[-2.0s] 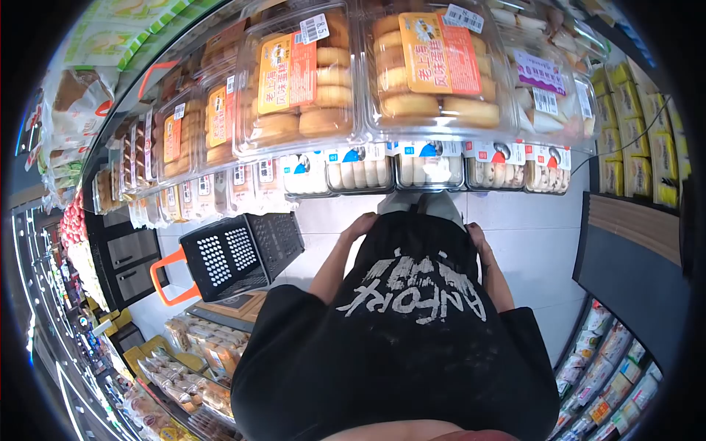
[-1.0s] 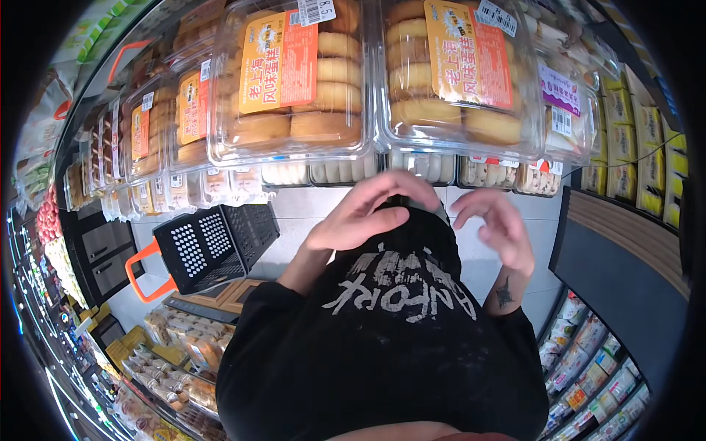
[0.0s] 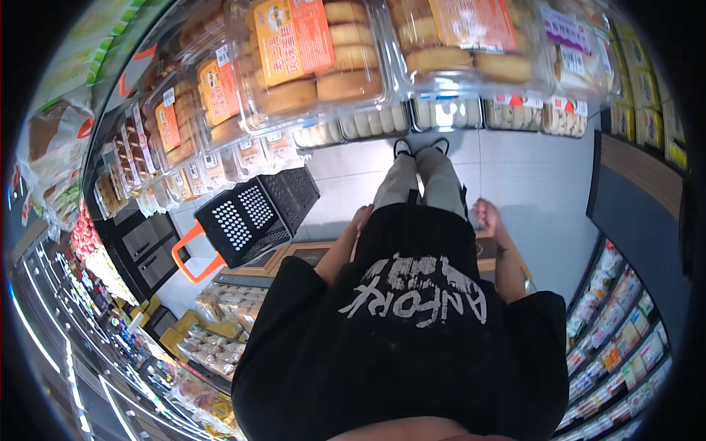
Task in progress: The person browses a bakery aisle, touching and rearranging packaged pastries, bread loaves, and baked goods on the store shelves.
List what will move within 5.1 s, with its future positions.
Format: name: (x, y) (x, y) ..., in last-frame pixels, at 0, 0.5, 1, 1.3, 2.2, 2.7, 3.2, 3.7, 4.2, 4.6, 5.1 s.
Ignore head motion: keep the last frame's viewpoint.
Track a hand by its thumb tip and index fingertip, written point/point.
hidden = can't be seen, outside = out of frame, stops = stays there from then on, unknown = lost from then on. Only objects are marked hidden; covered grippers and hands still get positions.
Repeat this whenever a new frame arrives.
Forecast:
left hand: (374, 207)/(372, 207) (360, 208)/(361, 210) (345, 224)/(347, 226) (358, 221)/(365, 223) (384, 268)/(390, 268) (377, 299)/(384, 296) (367, 306)/(376, 302) (336, 250)/(344, 253) (335, 259)/(343, 258) (334, 293)/(341, 292) (338, 299)/(344, 300)
right hand: (485, 198)/(480, 201) (482, 201)/(470, 202) (454, 228)/(450, 231) (462, 218)/(461, 222) (452, 218)/(451, 220) (416, 195)/(416, 195) (406, 201)/(407, 199) (427, 207)/(429, 206) (397, 188)/(401, 191) (374, 236)/(375, 241) (377, 227)/(379, 228)

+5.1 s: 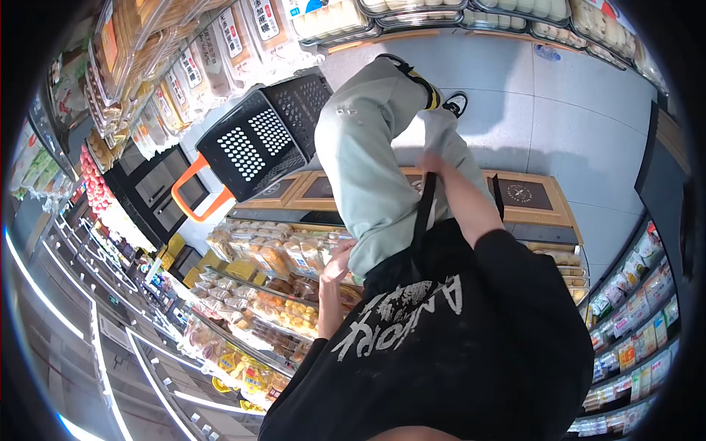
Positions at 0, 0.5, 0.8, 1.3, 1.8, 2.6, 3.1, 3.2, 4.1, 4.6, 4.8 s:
left hand: (357, 244)/(366, 244) (354, 243)/(361, 244) (348, 242)/(358, 241) (321, 191)/(329, 192) (285, 184)/(291, 186) (323, 164)/(327, 166) (371, 160)/(368, 161) (373, 164)/(370, 165) (307, 183)/(314, 181) (287, 173)/(294, 171) (288, 167)/(294, 165)
right hand: (413, 150)/(416, 152) (421, 153)/(421, 146) (407, 130)/(408, 120) (463, 144)/(465, 146) (430, 170)/(430, 173) (458, 196)/(456, 198) (521, 148)/(524, 155) (521, 147)/(525, 154) (398, 134)/(408, 137) (308, 105)/(311, 106) (224, 97)/(239, 77)

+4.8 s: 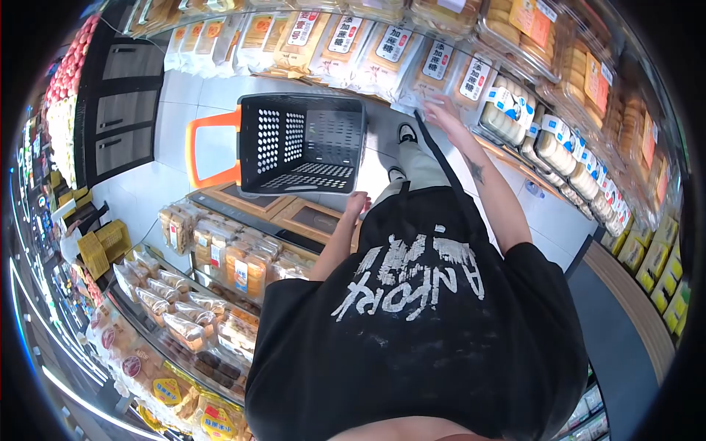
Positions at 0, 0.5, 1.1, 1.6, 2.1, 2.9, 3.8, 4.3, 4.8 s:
bagged bread loaf with white label: (388, 55) (387, 55) (368, 70) (368, 70) (368, 70) hidden hidden hidden hidden
left hand: (364, 189)/(367, 191) (369, 82)/(368, 85) (372, 152)/(377, 154) (401, 261)/(404, 257) (437, 291)/(438, 287) (383, 339)/(379, 338) (363, 367)/(359, 370) (366, 362)/(359, 381) (363, 365)/(358, 378)
right hand: (425, 104)/(433, 98) (387, 74)/(403, 56) (409, 99)/(417, 99) (417, 161)/(420, 162) (403, 217)/(403, 209) (338, 315)/(333, 314) (334, 363)/(317, 362) stops

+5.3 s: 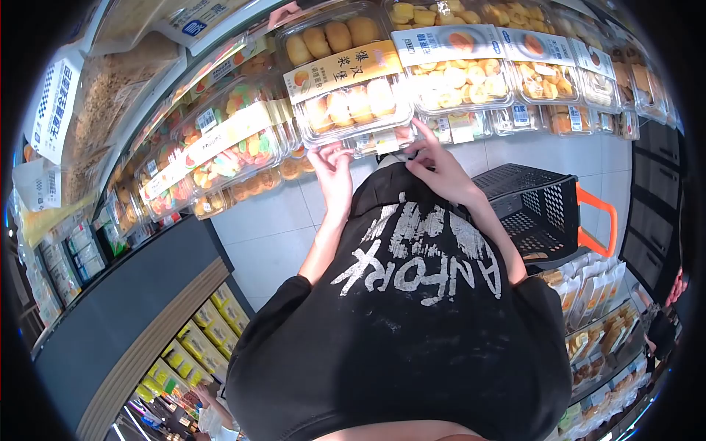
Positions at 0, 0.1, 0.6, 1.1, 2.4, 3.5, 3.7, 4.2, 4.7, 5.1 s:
left hand: (343, 154)/(327, 139) (337, 149)/(317, 133) (346, 148)/(328, 135) (351, 148)/(332, 137) (384, 287)/(363, 269) (357, 293)/(352, 289) (343, 301)/(339, 296) (225, 253)/(217, 243) (176, 234)/(161, 224) (162, 226)/(154, 210)
right hand: (415, 163)/(420, 122) (403, 159)/(413, 116) (397, 155)/(408, 110) (398, 153)/(406, 114) (464, 188)/(462, 190) (434, 200)/(435, 198) (430, 216)/(428, 212) (325, 216)/(321, 210) (218, 218)/(208, 190) (209, 216)/(199, 194)

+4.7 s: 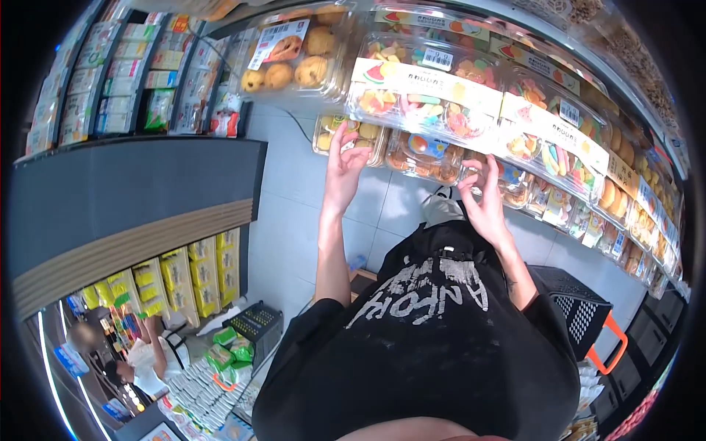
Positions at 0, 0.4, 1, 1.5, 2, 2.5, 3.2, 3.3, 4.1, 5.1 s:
left hand: (366, 155)/(346, 124) (366, 128)/(355, 98) (370, 133)/(358, 97) (374, 133)/(358, 98) (372, 135)/(358, 97) (373, 140)/(358, 118) (494, 195)/(492, 150) (496, 190)/(496, 158) (489, 193)/(494, 157) (379, 127)/(375, 114)
right hand: (466, 187)/(488, 153) (464, 178)/(486, 149) (445, 163)/(474, 143) (442, 165)/(484, 138) (441, 164)/(484, 134) (454, 171)/(483, 152) (567, 200)/(586, 191) (565, 200)/(585, 188) (560, 196)/(585, 187) (448, 171)/(472, 149)

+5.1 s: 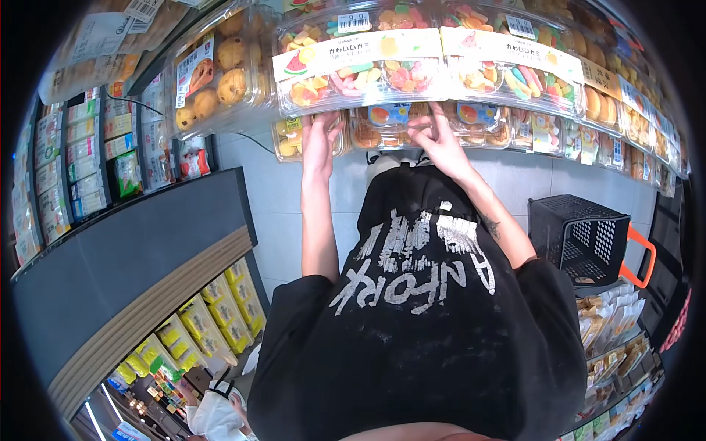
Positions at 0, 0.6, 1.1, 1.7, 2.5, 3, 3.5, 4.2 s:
left hand: (323, 114)/(318, 102) (332, 113)/(323, 101) (342, 127)/(337, 121) (363, 165)/(364, 168) (369, 178)/(368, 179) (451, 197)/(446, 193) (506, 206)/(501, 203) (568, 209)/(565, 206)
right hand: (413, 133)/(431, 102) (410, 132)/(430, 100) (437, 142)/(436, 127) (457, 211)/(458, 210) (437, 263)/(436, 262) (459, 282)/(456, 279) (468, 298)/(466, 295) (526, 321)/(525, 318)

